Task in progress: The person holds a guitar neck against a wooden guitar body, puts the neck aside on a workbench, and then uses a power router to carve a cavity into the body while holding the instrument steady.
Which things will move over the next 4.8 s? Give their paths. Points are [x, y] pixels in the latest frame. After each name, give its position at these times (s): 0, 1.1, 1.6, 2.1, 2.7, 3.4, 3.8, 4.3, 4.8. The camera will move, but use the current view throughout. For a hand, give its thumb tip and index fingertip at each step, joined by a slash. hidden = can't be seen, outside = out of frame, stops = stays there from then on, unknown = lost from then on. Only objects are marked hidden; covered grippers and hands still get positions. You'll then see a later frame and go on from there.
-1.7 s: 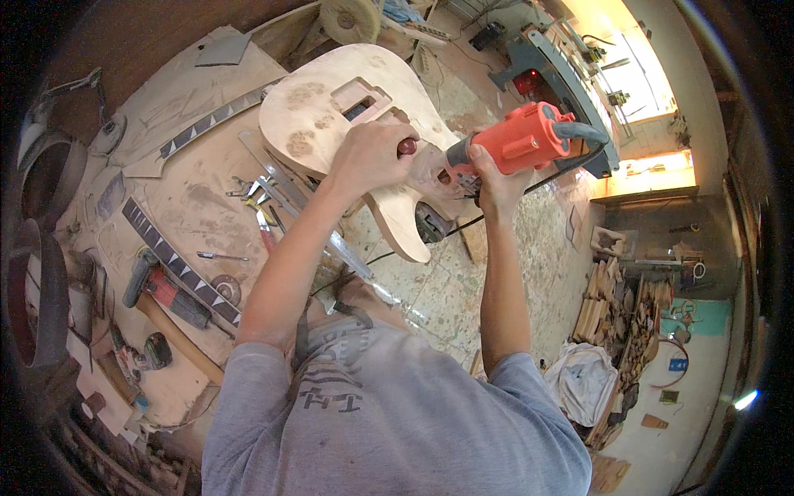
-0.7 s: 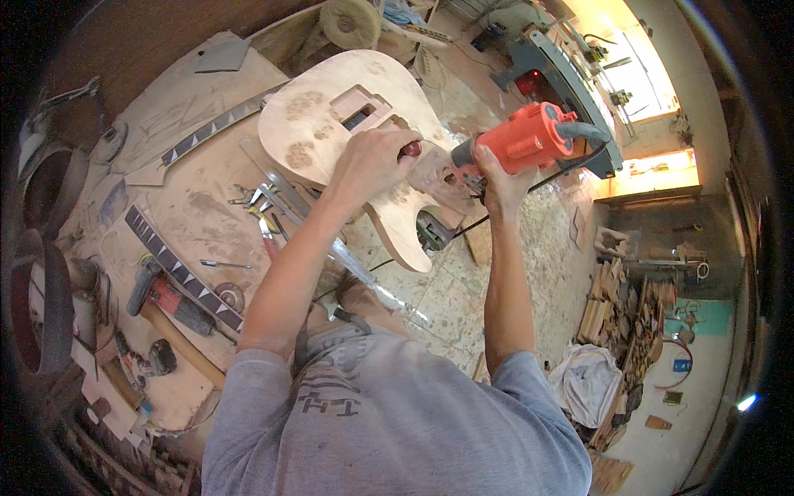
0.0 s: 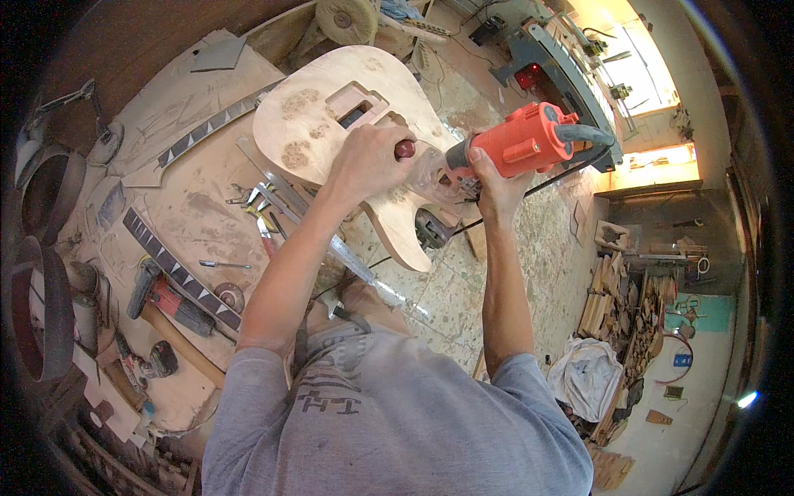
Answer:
orange power router with clear base: [499, 149] [494, 154] [491, 155] [500, 153] [598, 217] [471, 141] [484, 144] [488, 152] [489, 151]
left hand: [406, 154]/[407, 144] [403, 159]/[402, 152] [404, 159]/[402, 152] [417, 155]/[412, 142] [402, 134]/[397, 131] [391, 160]/[395, 134] [396, 157]/[401, 144] [395, 160]/[397, 150] [395, 160]/[397, 151]
right hand: [470, 147]/[509, 121] [461, 155]/[499, 125] [460, 157]/[497, 126] [475, 157]/[512, 126] [600, 203]/[624, 191] [451, 147]/[459, 136] [456, 148]/[475, 127] [457, 153]/[491, 121] [457, 153]/[497, 118]

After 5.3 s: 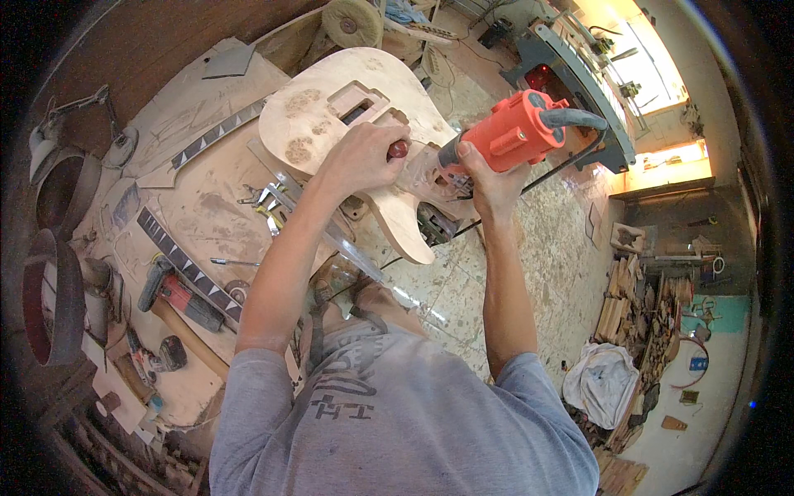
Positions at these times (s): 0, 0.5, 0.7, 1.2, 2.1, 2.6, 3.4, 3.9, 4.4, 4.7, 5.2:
orange power router with clear base: [490, 141] [491, 139] [492, 139] [495, 136] [498, 133] [499, 133] [515, 158] [521, 168] [520, 166] [517, 161] [509, 151]
left hand: [400, 155]/[399, 147] [400, 154]/[403, 144] [401, 153]/[404, 144] [403, 149]/[406, 139] [409, 145]/[408, 132] [408, 151]/[413, 127] [428, 171]/[427, 143] [431, 182]/[437, 152] [428, 177]/[434, 149] [431, 173]/[434, 146] [422, 162]/[423, 135]
right hand: [458, 143]/[496, 108] [460, 142]/[493, 111] [459, 141]/[495, 110] [467, 135]/[501, 107] [471, 130]/[499, 108] [470, 136]/[505, 109] [490, 161]/[516, 133] [497, 173]/[525, 139] [497, 172]/[524, 139] [492, 166]/[519, 136] [486, 154]/[509, 126]

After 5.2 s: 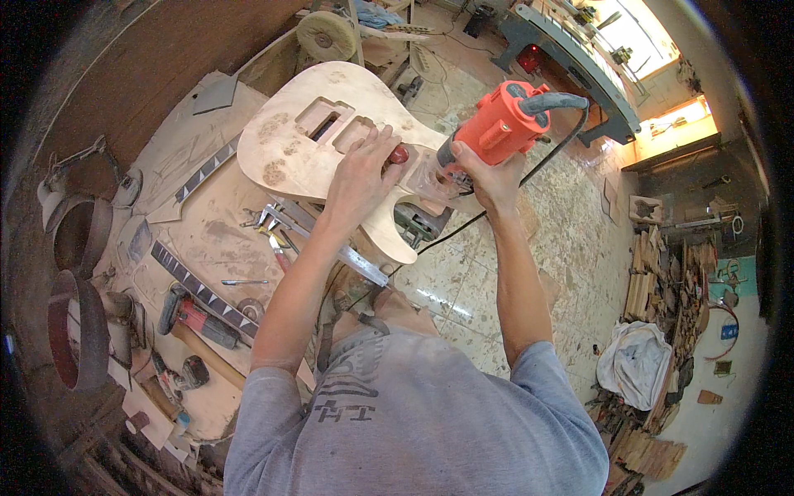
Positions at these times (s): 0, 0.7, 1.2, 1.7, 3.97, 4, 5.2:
orange power router with clear base: [481, 136] [465, 125] [460, 120] [457, 117] [447, 125] [447, 125] [450, 140]
left hand: [398, 164]/[395, 136] [387, 155]/[382, 131] [384, 152]/[376, 126] [382, 153]/[377, 125] [369, 168]/[365, 138] [368, 168]/[364, 138] [365, 181]/[363, 161]
right hand: [453, 144]/[475, 111] [435, 134]/[465, 96] [430, 129]/[448, 106] [426, 130]/[454, 89] [413, 141]/[443, 93] [412, 142]/[443, 93] [412, 155]/[442, 107]

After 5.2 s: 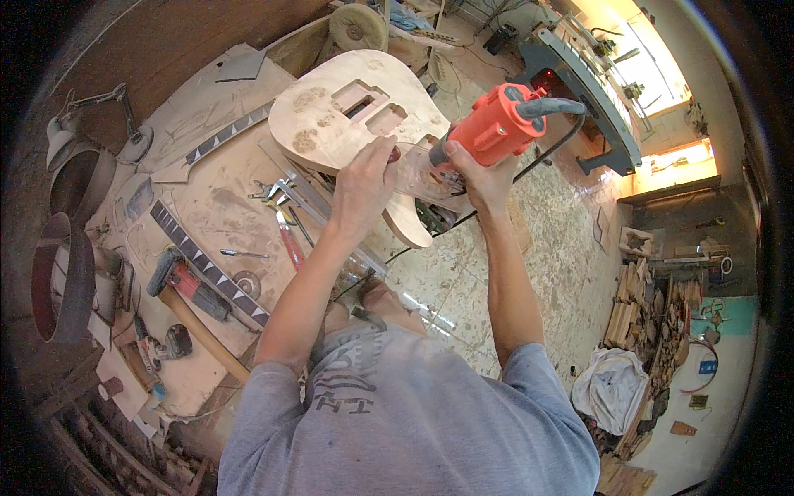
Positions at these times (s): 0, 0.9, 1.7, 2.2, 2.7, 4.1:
orange power router with clear base: [478, 138] [486, 147] [490, 151] [489, 149] stops
right hand: [445, 143]/[475, 107] [455, 156]/[483, 116] [457, 159]/[485, 121] [457, 158]/[482, 123] [453, 156]/[483, 120] [454, 157]/[474, 124]

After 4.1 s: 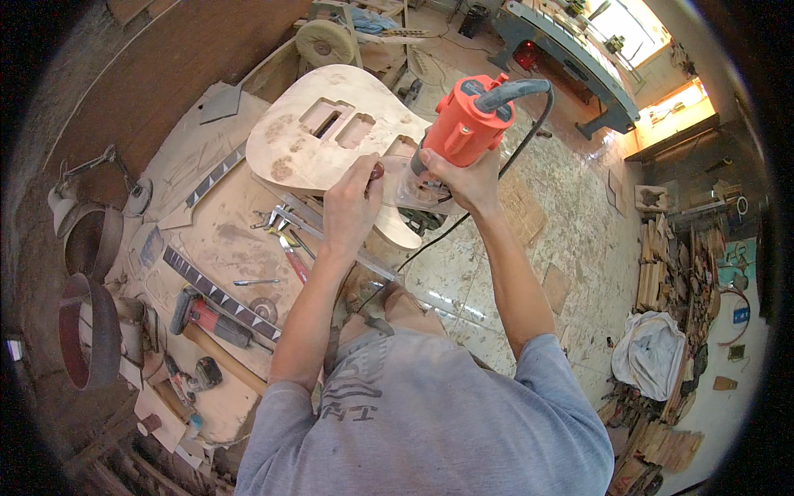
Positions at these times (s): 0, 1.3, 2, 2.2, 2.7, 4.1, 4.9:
orange power router with clear base: [454, 136] [443, 129] [435, 125] [434, 123] [438, 121] [447, 114] [450, 108]
left hand: [379, 176]/[377, 156] [367, 172]/[366, 152] [362, 168]/[359, 148] [362, 167]/[360, 147] [363, 165]/[361, 145] [372, 153]/[370, 135] [376, 148]/[373, 130]
right hand: [421, 154]/[439, 115] [410, 149]/[427, 109] [400, 146]/[423, 99] [399, 146]/[423, 98] [401, 142]/[425, 95] [414, 130]/[433, 97] [417, 123]/[437, 86]

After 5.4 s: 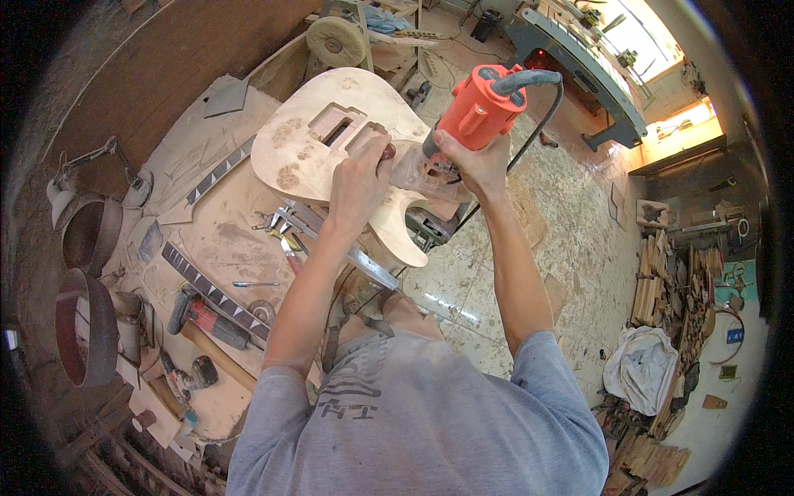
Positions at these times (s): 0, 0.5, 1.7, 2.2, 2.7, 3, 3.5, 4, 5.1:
orange power router with clear base: [468, 123] [467, 121] [467, 121] [464, 122] [460, 127] [457, 127] [471, 125] [468, 121] [484, 135]
left hand: [390, 157]/[387, 141] [392, 157]/[390, 137] [390, 157]/[388, 142] [388, 161]/[386, 142] [382, 164]/[380, 143] [380, 167]/[379, 147] [393, 165]/[392, 149] [390, 159]/[388, 141] [405, 170]/[404, 151]
right hand: [433, 138]/[461, 94] [433, 137]/[453, 106] [435, 137]/[455, 104] [433, 136]/[450, 109] [428, 144]/[443, 116] [426, 146]/[441, 110] [439, 139]/[464, 100] [437, 135]/[457, 98] [454, 148]/[478, 107]

